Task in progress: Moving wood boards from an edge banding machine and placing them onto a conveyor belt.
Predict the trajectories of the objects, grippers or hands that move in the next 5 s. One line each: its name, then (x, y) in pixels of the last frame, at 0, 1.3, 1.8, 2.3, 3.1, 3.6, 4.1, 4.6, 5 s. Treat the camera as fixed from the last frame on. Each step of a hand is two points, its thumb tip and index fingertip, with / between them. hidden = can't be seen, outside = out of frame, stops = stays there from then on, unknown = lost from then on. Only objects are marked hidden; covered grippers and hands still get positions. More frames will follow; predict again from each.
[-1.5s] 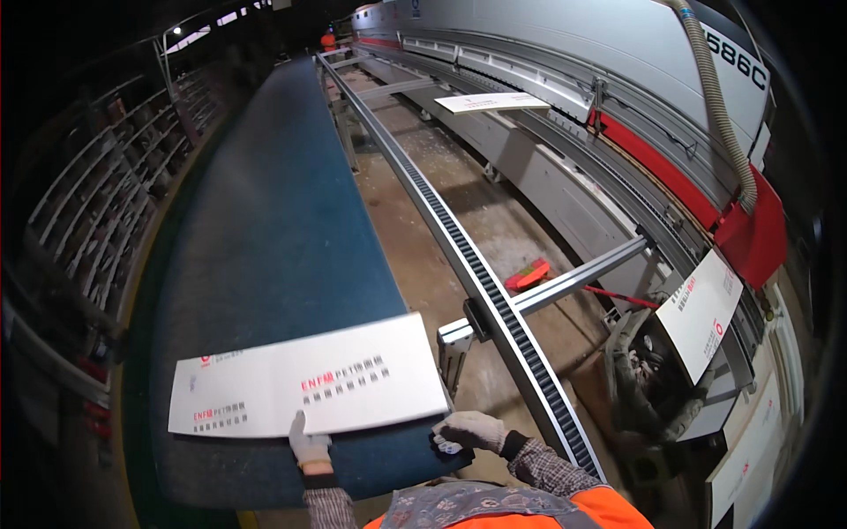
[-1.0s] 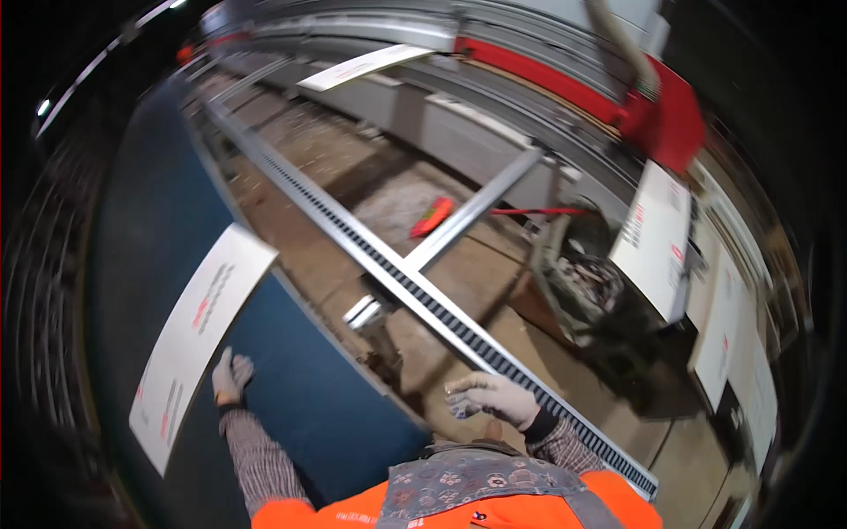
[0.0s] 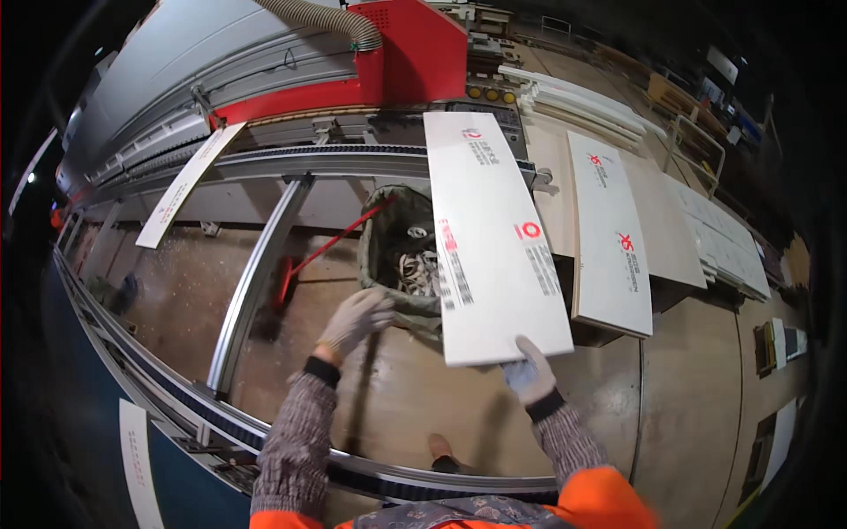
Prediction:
white board with red logos and ENF lettering: (495, 235) outside outside (185, 496) (159, 463) (325, 417) stops
white ENF board with sticker: (188, 181) (188, 181) (188, 181) (188, 181) (188, 181) (188, 181) (488, 93) (539, 111) (577, 129)
left hand: (374, 294)/(385, 296) outside outside (238, 519)/(238, 514) (199, 491)/(199, 486) (221, 478)/(238, 474) (239, 301)/(251, 301) (474, 151)/(484, 159) (525, 151)/(525, 152)
right hand: (521, 340)/(516, 326) (346, 424)/(330, 426) (340, 384)/(349, 388) (352, 353)/(354, 363) (351, 350)/(352, 359) (408, 191)/(389, 206) (492, 155)/(488, 157) (581, 208)/(568, 205) (650, 254)/(640, 245)

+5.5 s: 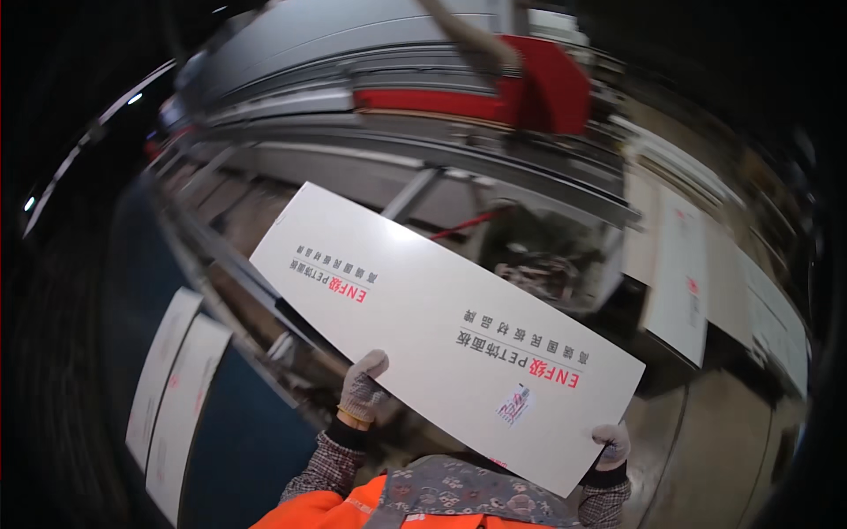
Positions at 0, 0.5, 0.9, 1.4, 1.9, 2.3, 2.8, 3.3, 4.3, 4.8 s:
white ENF board with sticker: (443, 324) (358, 494) (326, 513) (306, 476) (326, 495) stops
white XS Karrisen board: (679, 275) (679, 275) (679, 275) (679, 275) (679, 275) (679, 275) (679, 275) (769, 274) (739, 280) (744, 270)
left hand: (375, 354)/(385, 347) outside/(342, 516) outside (319, 513)/(321, 508) (388, 455)/(405, 457) (598, 339)/(598, 337) (617, 372)/(604, 365) (612, 372)/(600, 364) (623, 365)/(610, 364) (632, 366)/(624, 362)
right hand: (596, 434)/(587, 396) (462, 395)/(447, 390) (428, 419)/(427, 419) (451, 414)/(445, 419) (568, 359)/(554, 361) (686, 328)/(676, 324) (725, 346)/(717, 348) (731, 330)/(732, 340) (725, 353)/(723, 351) (712, 339)/(709, 335)

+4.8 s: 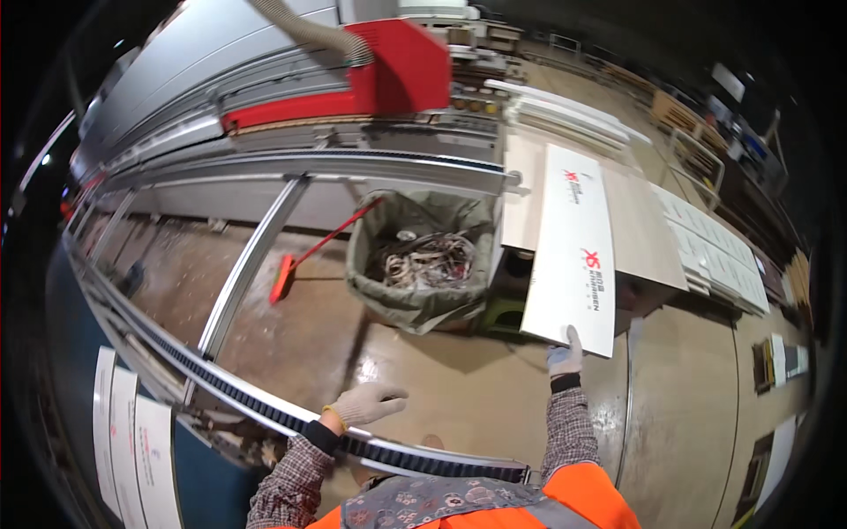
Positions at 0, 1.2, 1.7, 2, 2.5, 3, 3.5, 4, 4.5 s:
white XS Karrisen board: (574, 249) (534, 359) outside outside outside hidden hidden hidden hidden
white board with red round logos: hidden (730, 392) (730, 392) (730, 392) (730, 392) (730, 392) (712, 313) (733, 325) (764, 429)
left hand: (405, 404)/(406, 395) (442, 347)/(449, 347) outside outside outside outside (259, 419)/(265, 398) (593, 372)/(589, 372) (665, 365)/(666, 374)
right hand: (573, 330)/(571, 323) (606, 485)/(608, 458) (485, 522)/(444, 497) (341, 518)/(336, 512) (387, 524)/(376, 519) (424, 491)/(404, 482) (649, 361)/(634, 356) (651, 378)/(649, 370) outside/(676, 521)

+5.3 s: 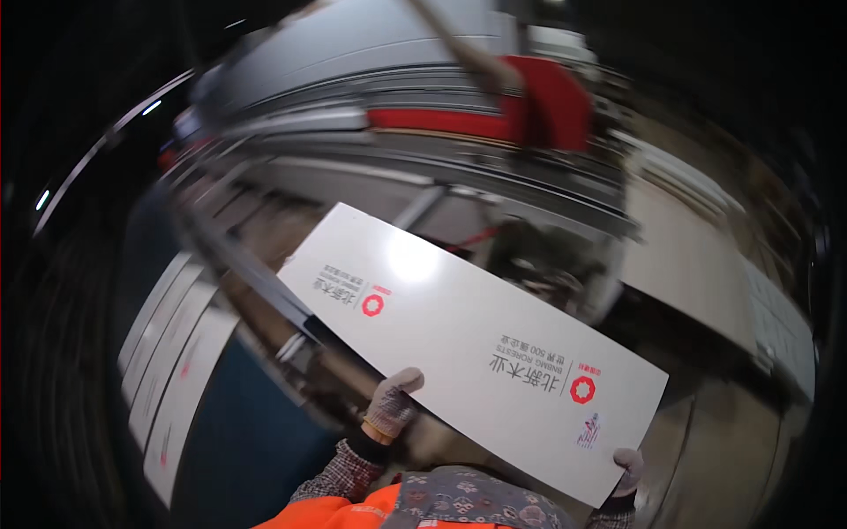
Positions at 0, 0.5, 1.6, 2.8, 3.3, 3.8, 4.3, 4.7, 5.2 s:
white board with red round logos: (474, 341) (285, 526) (224, 507) stops
left hand: (403, 375)/(412, 367) outside (289, 487)/(303, 494) (372, 476)/(380, 479) (379, 472)/(387, 477) (383, 473)/(391, 475) (387, 473)/(395, 476) stops
right hand: (620, 455)/(611, 412) (424, 447)/(412, 443) (484, 442)/(467, 437) (539, 414)/(535, 408) (541, 417)/(538, 413) (543, 419)/(541, 413) stops

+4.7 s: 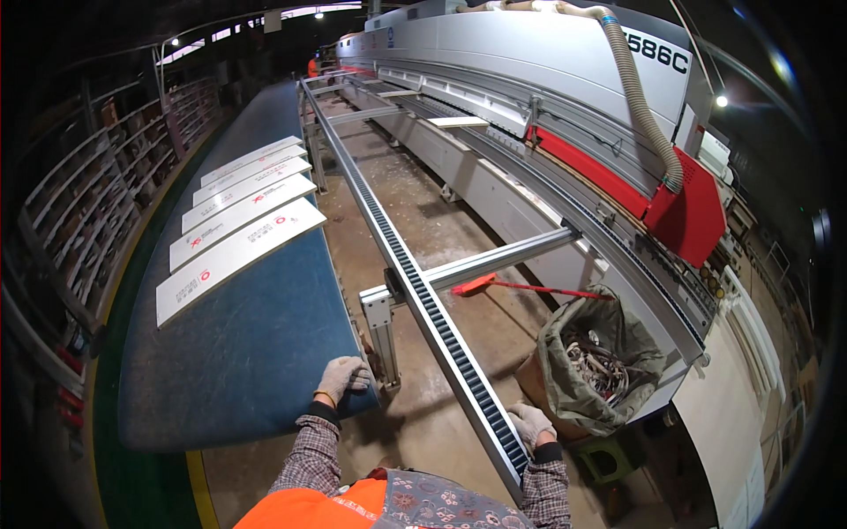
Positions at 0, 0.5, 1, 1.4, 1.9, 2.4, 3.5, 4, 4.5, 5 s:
left hand: (359, 358)/(363, 366) (360, 362)/(364, 369) (361, 366)/(365, 372) (361, 366)/(364, 372) (360, 367)/(365, 373) (359, 367)/(364, 372) (516, 429)/(498, 426) (531, 434)/(511, 428) (522, 457)/(524, 442) (519, 469)/(514, 465)

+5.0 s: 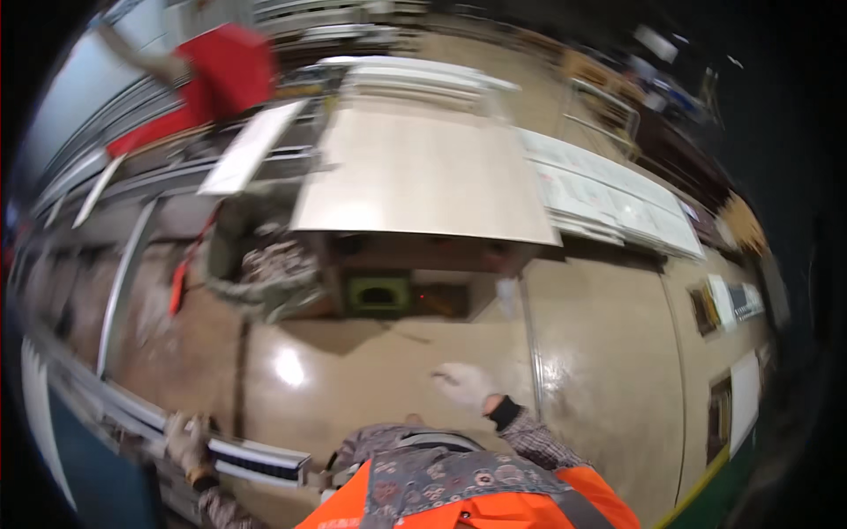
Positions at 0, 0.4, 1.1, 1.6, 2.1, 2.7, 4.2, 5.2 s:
narrow white board with sticker: (251, 145) (251, 145) (249, 139) (187, 174) (73, 275) (62, 385) (70, 461) (70, 461)
narrow white XS board: (99, 189) (99, 189) (99, 189) (99, 189) (99, 189) (99, 189) (273, 160) (150, 187)
left hand: (195, 420)/(192, 420) (198, 426)/(195, 424) (204, 434)/(201, 435) (173, 312)/(165, 311) (116, 335)/(112, 338) (100, 415)/(96, 428) (99, 330)/(100, 332) (131, 252)/(126, 242)
right hand: (437, 382)/(433, 375) (343, 340)/(337, 340) (250, 177)/(247, 179) (219, 240)/(218, 242) (126, 312)/(127, 315) (97, 331)/(100, 347) (253, 232)/(262, 216) (152, 249)/(156, 243)

